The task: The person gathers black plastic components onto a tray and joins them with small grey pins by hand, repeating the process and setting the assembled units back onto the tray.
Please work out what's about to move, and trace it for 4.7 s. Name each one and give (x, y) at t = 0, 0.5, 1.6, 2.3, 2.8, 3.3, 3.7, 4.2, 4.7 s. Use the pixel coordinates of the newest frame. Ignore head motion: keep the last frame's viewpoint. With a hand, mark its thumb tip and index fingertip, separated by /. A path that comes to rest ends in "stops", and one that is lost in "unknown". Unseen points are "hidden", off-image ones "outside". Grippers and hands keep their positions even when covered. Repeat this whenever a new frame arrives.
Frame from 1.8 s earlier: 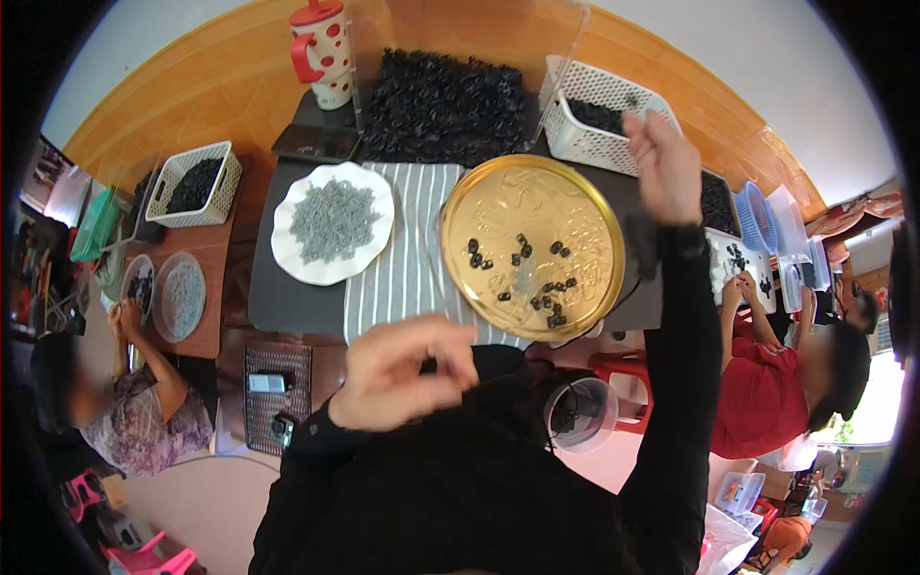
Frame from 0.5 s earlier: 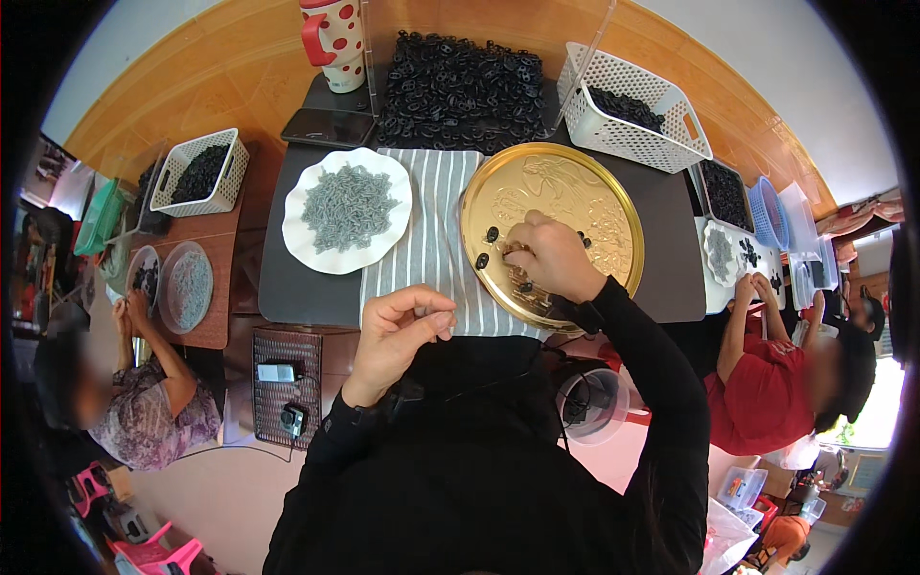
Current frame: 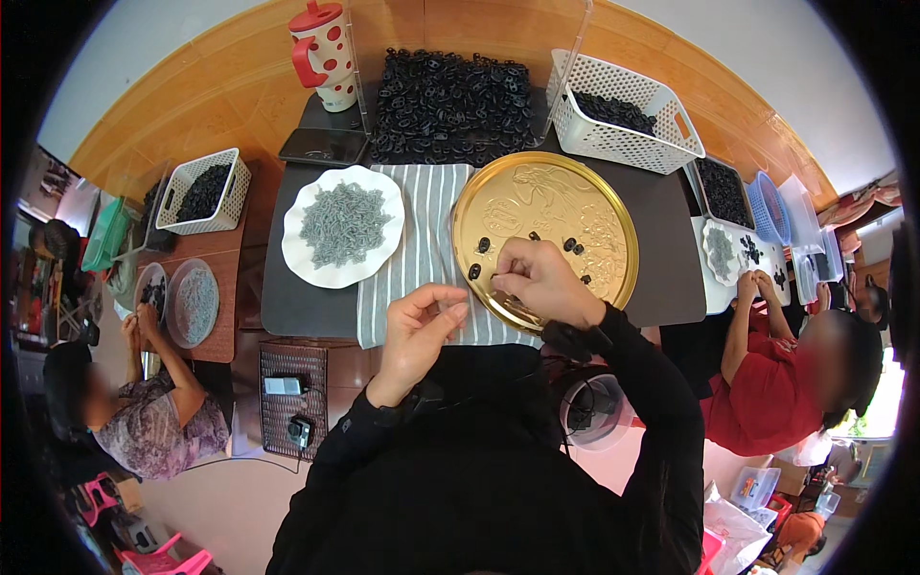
small black plastic base: hidden (478, 291) (478, 308) (485, 312) (484, 311) (483, 312) (486, 323) (465, 306) (451, 298)
left hand: (463, 308)/(466, 296) (470, 294)/(474, 287) (472, 315)/(475, 299) (478, 320)/(479, 305) (476, 319)/(477, 303) (477, 321)/(480, 307) (479, 326)/(485, 316) (462, 314)/(467, 295) (448, 305)/(451, 286)
right hand: (497, 284)/(502, 279) (500, 296)/(496, 289) (503, 301)/(504, 284) (500, 310)/(503, 298) (496, 310)/(494, 304) (496, 317)/(498, 315) (496, 321)/(497, 328) (514, 290)/(513, 289) (491, 275)/(486, 270)

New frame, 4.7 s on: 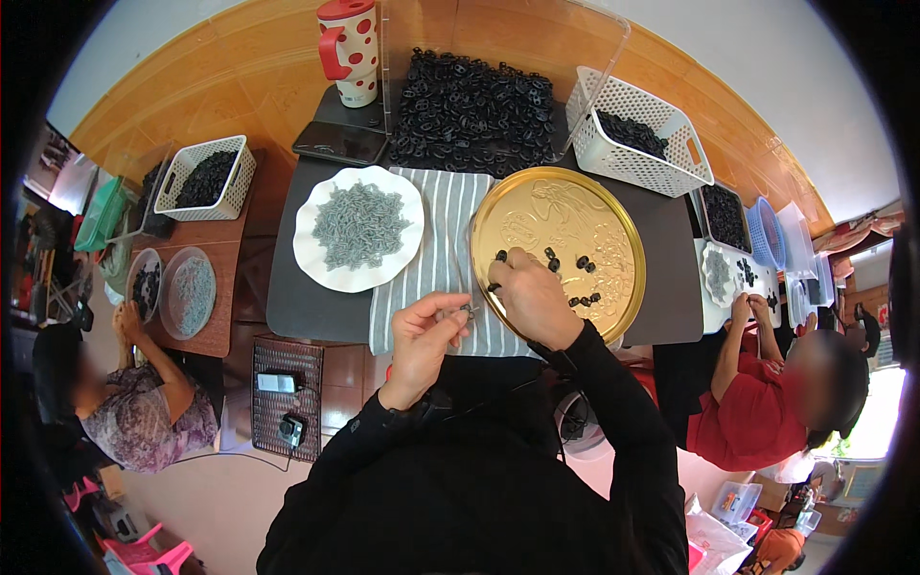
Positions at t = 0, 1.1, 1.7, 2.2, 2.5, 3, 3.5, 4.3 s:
small black plastic base: (467, 308) (495, 327) (497, 332) (495, 341) stops
black oval plastic cap: (493, 285) (499, 322) (499, 328) (497, 339) (494, 342) stops
left hand: (463, 315)/(468, 296) (486, 332)/(495, 315) (491, 340)/(497, 316) (491, 347)/(495, 328) (491, 348)/(492, 333) (486, 357)/(487, 345) (486, 350)/(488, 331) (487, 351)/(491, 333)
right hand: (505, 286)/(500, 281) (510, 327)/(500, 313) (509, 332)/(500, 317) (509, 340)/(498, 326) (506, 345)/(496, 329) (502, 353)/(490, 336) (494, 359)/(496, 328) (497, 358)/(499, 329)

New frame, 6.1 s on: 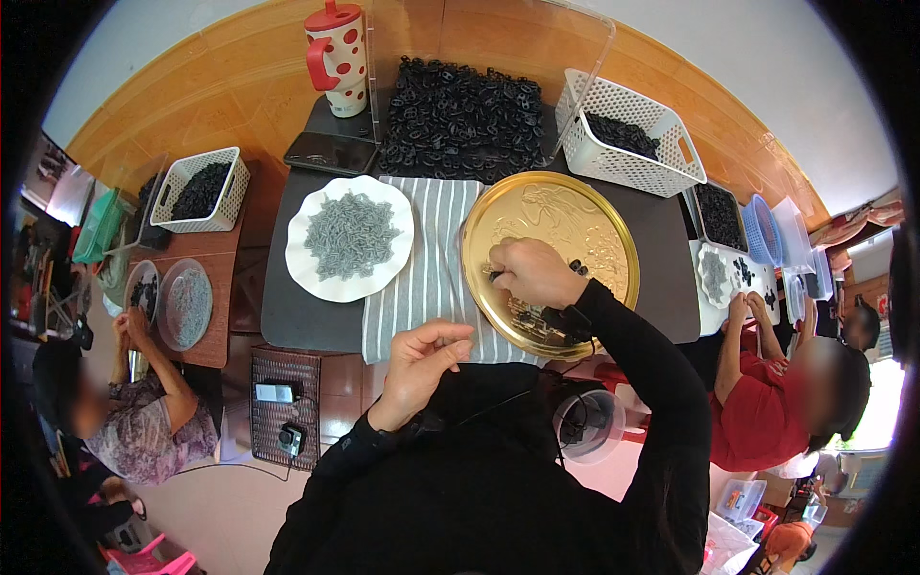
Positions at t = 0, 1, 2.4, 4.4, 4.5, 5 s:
small black plastic base: hidden (536, 254) (492, 346) (495, 352) (493, 349) (481, 342)
left hand: (467, 345)/(472, 330) (482, 350)/(487, 337) (483, 346)/(490, 343) (485, 351)/(491, 347) (484, 350)/(488, 344) (472, 341)/(474, 328)
right hand: (505, 275)/(500, 264) (545, 259)/(541, 252) (522, 320)/(519, 314) (531, 331)/(530, 329) (577, 313)/(575, 308) (585, 288)/(585, 279)

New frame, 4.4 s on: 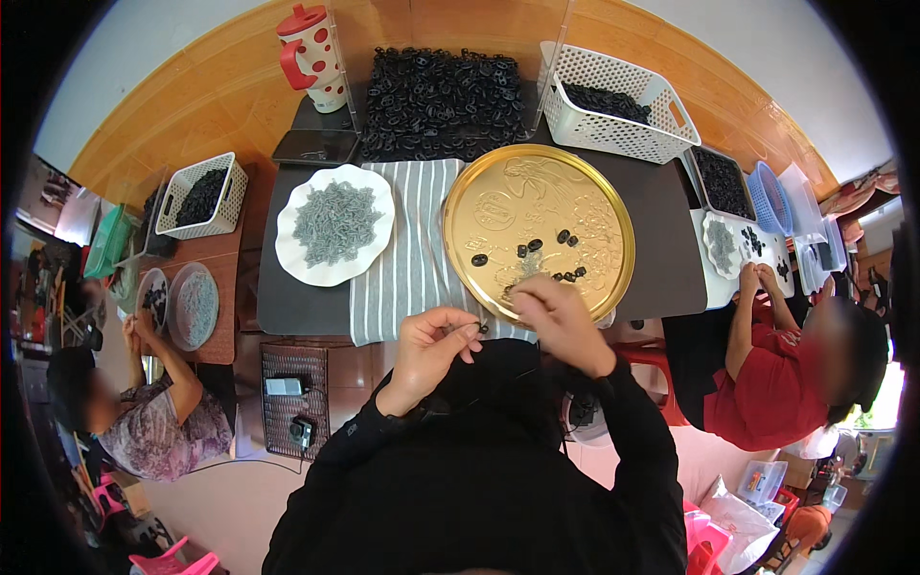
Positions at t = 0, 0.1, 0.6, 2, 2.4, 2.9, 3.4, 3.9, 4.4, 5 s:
small black plastic base: (483, 328) (481, 325) (469, 318) (432, 311) (423, 309) (435, 314) (432, 316) (457, 320) stops
black oval plastic cap: (572, 241) (572, 241) hidden (461, 300) (455, 292) (457, 297) (459, 302) stops
left hand: (472, 327)/(479, 323) (472, 326)/(476, 320) (459, 318)/(460, 305) (424, 315)/(425, 300) (412, 312)/(414, 297) (425, 314)/(428, 301) (422, 315)/(424, 302) (449, 331)/(456, 301) stops
right hand: (518, 304)/(518, 302) (566, 284)/(565, 280) (577, 260)/(577, 250) (479, 314)/(480, 308) (485, 289)/(469, 278) (456, 317)/(456, 305) (460, 314)/(458, 306) (471, 304)/(464, 296) stops

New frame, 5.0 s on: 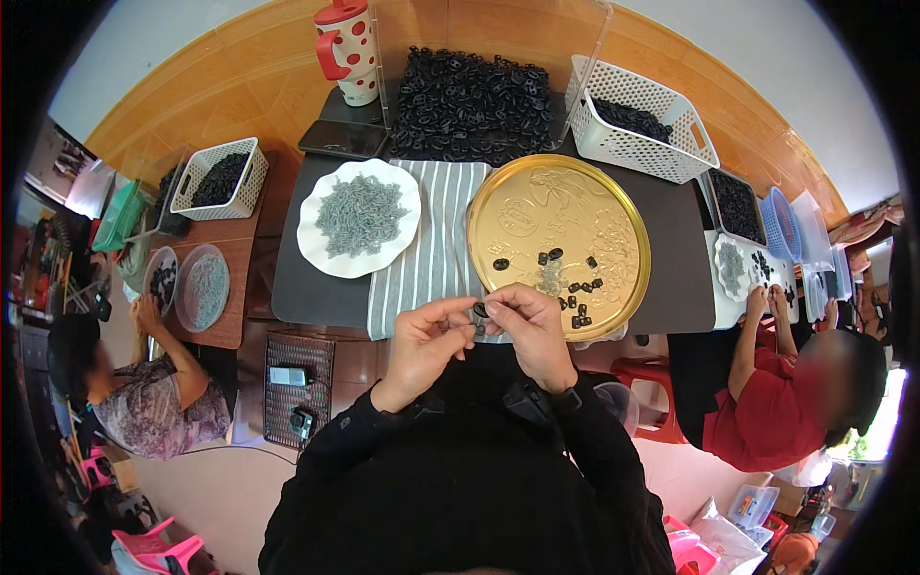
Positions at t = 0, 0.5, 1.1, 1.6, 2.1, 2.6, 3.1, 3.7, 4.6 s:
black oval plastic cap: (480, 309) (478, 312) (476, 316) (478, 322) (480, 328) (481, 330) hidden hidden hidden
small black plastic base: hidden hidden hidden hidden hidden (543, 259) (543, 259) (541, 258) (526, 337)
left hand: (469, 330)/(476, 301) (468, 330)/(475, 304) (467, 329)/(473, 305) (470, 334)/(476, 310) (471, 340)/(477, 317) (473, 339)/(480, 320) (472, 334)/(480, 315) (439, 353)/(449, 344) (516, 340)/(531, 331)
right hand: (490, 305)/(484, 302) (489, 310)/(485, 309) (485, 324)/(482, 313) (481, 336)/(481, 312) (484, 339)/(487, 319) (486, 339)/(487, 325) (670, 119)/(670, 107) (556, 262)/(552, 253) (535, 355)/(533, 342)

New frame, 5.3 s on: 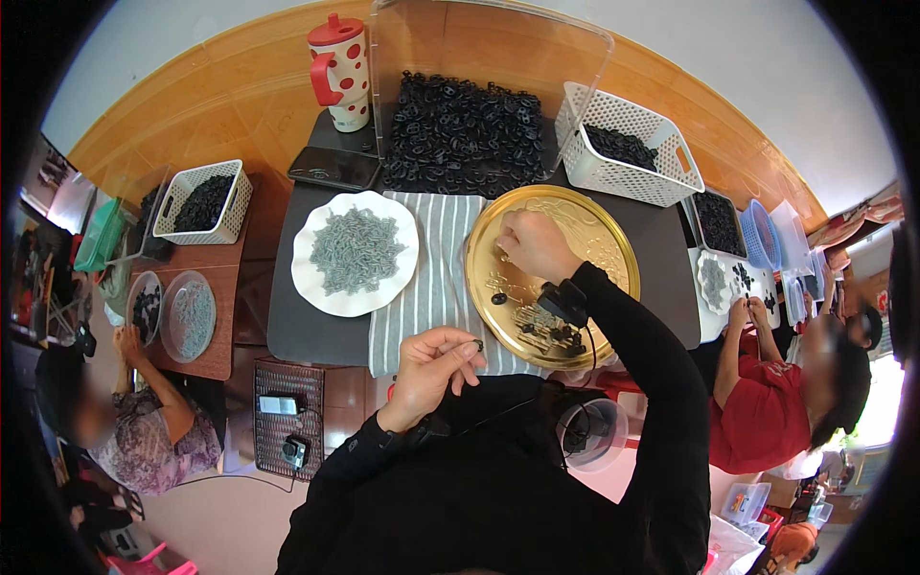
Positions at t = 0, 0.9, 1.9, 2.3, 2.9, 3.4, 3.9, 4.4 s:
black oval plastic cap: (499, 299) (499, 299) (499, 299) (499, 299) (498, 299) (492, 294) (512, 305) (506, 339)
small black plastic base: (477, 345) (470, 342) (504, 360) (501, 360) (469, 350) (471, 354) (485, 357) (503, 355)
left hand: (470, 348)/(478, 343) (462, 343)/(466, 326) (491, 365)/(495, 346) (488, 363)/(494, 340) (463, 352)/(468, 327) (465, 355)/(469, 333) (477, 356)/(483, 335) (488, 357)/(496, 333)
right hand: (506, 242)/(512, 241) (518, 250)/(515, 245) (508, 355)/(511, 358) (521, 332)/(522, 338) (507, 304)/(512, 296) (500, 292)/(493, 283) (515, 299)/(513, 300) (510, 329)/(502, 331)

